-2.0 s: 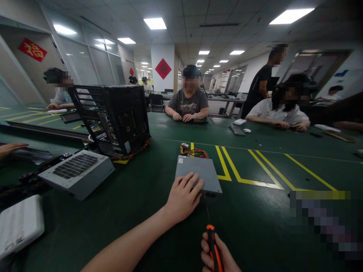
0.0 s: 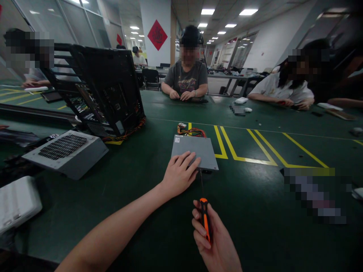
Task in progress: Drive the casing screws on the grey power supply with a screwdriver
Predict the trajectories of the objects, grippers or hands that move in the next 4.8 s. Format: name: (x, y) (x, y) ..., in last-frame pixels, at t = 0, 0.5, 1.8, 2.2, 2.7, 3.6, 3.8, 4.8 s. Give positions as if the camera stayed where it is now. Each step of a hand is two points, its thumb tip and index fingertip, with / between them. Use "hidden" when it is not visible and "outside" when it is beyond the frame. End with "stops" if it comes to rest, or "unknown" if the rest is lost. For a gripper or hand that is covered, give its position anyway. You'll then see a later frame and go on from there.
orange and black screwdriver: (204, 209) (204, 209) (204, 208) (204, 208) (204, 208) (203, 209) (203, 208) (211, 201)
right hand: (204, 205)/(196, 204) (205, 205)/(196, 205) (206, 206)/(197, 206) (203, 208)/(199, 208) (205, 206)/(195, 205) (205, 206)/(196, 206) (204, 207)/(199, 208) (210, 208)/(209, 199)

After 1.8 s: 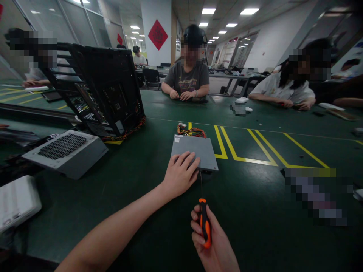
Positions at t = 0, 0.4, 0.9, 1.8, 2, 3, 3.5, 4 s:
orange and black screwdriver: (204, 209) (203, 209) (203, 209) (202, 209) (203, 208) (210, 201) (201, 199) (202, 200)
right hand: (205, 206)/(196, 206) (202, 208)/(199, 208) (204, 206)/(195, 205) (204, 207)/(195, 206) (204, 207)/(199, 209) (209, 209)/(209, 199) (206, 218)/(194, 210) (198, 225)/(196, 217)

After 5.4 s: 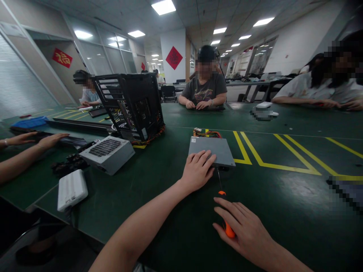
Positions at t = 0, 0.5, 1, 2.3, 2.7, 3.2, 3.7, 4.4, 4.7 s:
right hand: (219, 223)/(214, 211) (221, 229)/(214, 211) (226, 233)/(219, 210) (222, 233)/(215, 212) (221, 234)/(217, 214) (223, 232)/(219, 216) (225, 235)/(220, 217) (226, 232)/(217, 214) (223, 231)/(219, 218)

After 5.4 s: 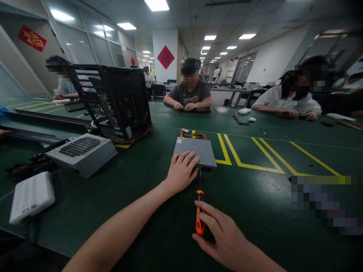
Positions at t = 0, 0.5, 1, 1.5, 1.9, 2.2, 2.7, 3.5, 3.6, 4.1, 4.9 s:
right hand: (200, 232)/(196, 215) (202, 233)/(198, 214) (201, 233)/(200, 215) (200, 234)/(197, 214) (201, 233)/(194, 217) (201, 232)/(201, 219) (200, 230)/(198, 220) (202, 233)/(197, 221) (202, 233)/(201, 222) (202, 232)/(201, 217) (202, 234)/(195, 213)

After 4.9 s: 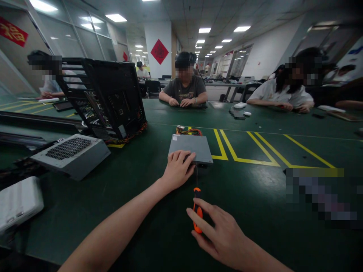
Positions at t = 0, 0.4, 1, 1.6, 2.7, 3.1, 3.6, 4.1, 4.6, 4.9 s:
right hand: (198, 233)/(191, 212) (200, 226)/(203, 211) (202, 203)/(203, 201) (204, 196)/(196, 196) (204, 193)/(194, 195) (204, 193)/(199, 196) (200, 197)/(199, 196) (198, 200)/(196, 198) (200, 195)/(191, 195) (199, 200)/(199, 200)

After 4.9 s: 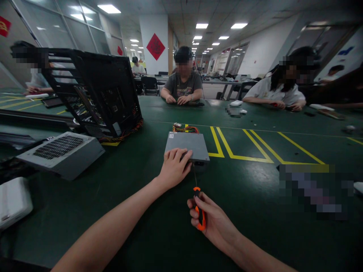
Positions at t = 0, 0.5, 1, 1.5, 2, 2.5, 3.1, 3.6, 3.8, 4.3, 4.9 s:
left hand: (190, 164)/(192, 153) (190, 164)/(192, 153) (188, 166)/(189, 156) (187, 166)/(192, 163) (188, 165)/(190, 158) stops
right hand: (195, 198)/(195, 198) (198, 194)/(190, 193) (198, 195)/(193, 194) (199, 194)/(195, 196) (198, 195)/(196, 196) (197, 194)/(194, 195) (194, 194)/(193, 195) (198, 189)/(188, 191) (196, 194)/(195, 195) (199, 189)/(189, 193) (197, 191)/(187, 193)

